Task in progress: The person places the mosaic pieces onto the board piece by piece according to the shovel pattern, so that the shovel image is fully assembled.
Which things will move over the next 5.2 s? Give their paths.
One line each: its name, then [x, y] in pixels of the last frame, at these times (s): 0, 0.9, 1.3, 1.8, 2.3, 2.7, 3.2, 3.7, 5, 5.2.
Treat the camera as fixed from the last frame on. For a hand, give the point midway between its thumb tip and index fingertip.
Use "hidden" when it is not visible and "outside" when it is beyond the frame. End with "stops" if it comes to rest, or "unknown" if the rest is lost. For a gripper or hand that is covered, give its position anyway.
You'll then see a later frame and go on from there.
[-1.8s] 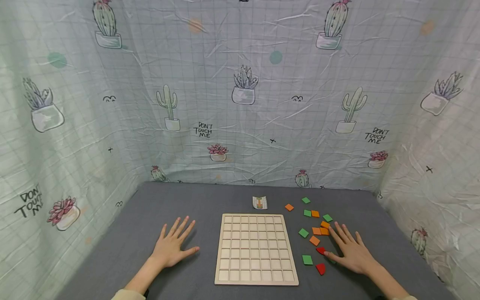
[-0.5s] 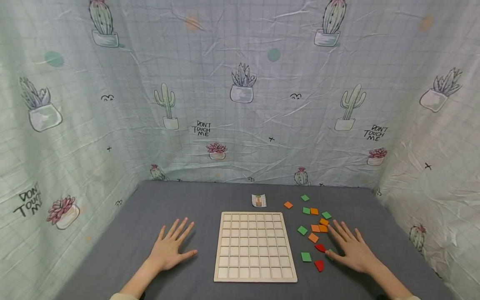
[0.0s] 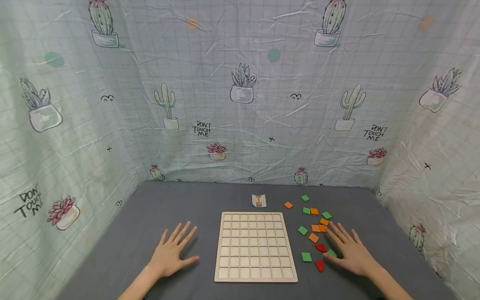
left hand: [196, 242] [211, 248] [219, 243] [222, 232] [228, 224] stops
right hand: [324, 242] [315, 242] [311, 236] [308, 228] [307, 215] [309, 206] [311, 199] stops

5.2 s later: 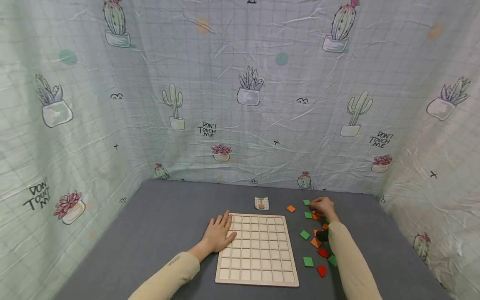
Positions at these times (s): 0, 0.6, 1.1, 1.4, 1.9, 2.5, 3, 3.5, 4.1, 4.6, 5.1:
green square mosaic tile: [307, 203] [306, 203] [306, 203] [305, 204] [304, 204] [305, 204] [307, 205] [306, 205] [299, 210] [287, 217] [278, 220]
right hand: [311, 206] [310, 201] [307, 205] [307, 206] [308, 208] [307, 209] [310, 208] [308, 209] [301, 213] [288, 219] [279, 223]

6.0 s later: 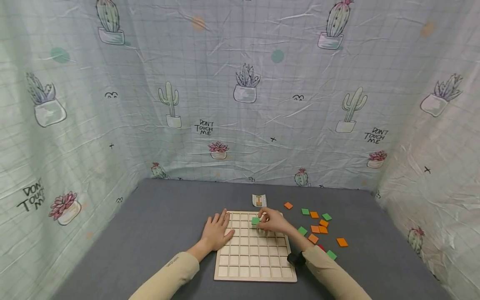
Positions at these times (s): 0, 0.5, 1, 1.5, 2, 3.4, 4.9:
green square mosaic tile: [256, 221] [250, 215] [246, 215] stops
right hand: [256, 224] [250, 217] [246, 216] [245, 218] [244, 217] [243, 217] [275, 213]

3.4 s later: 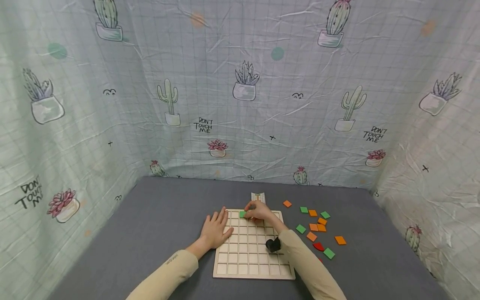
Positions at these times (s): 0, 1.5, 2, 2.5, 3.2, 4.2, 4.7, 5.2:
right hand: [242, 215] [274, 211] [297, 216] [321, 218] [326, 216] [327, 216] [330, 218] [329, 220]

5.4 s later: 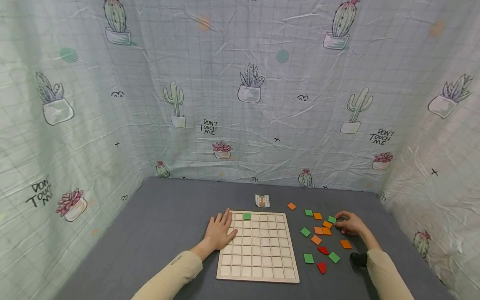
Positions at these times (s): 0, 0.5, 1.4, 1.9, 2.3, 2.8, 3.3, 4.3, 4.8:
green square mosaic tile: [332, 220] [333, 220] [328, 218] [314, 221] [303, 224] [290, 224] [279, 224] [260, 218] [255, 217]
right hand: [335, 223] [336, 224] [330, 222] [315, 222] [304, 225] [292, 227] [280, 225] [260, 220] [256, 219]

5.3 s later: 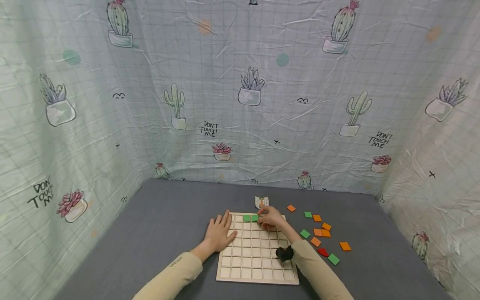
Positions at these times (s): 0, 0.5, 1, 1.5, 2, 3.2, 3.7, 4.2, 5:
right hand: [255, 219] [256, 218] [256, 220] [257, 219] [265, 217] [292, 217] [304, 218] [309, 217] [308, 217]

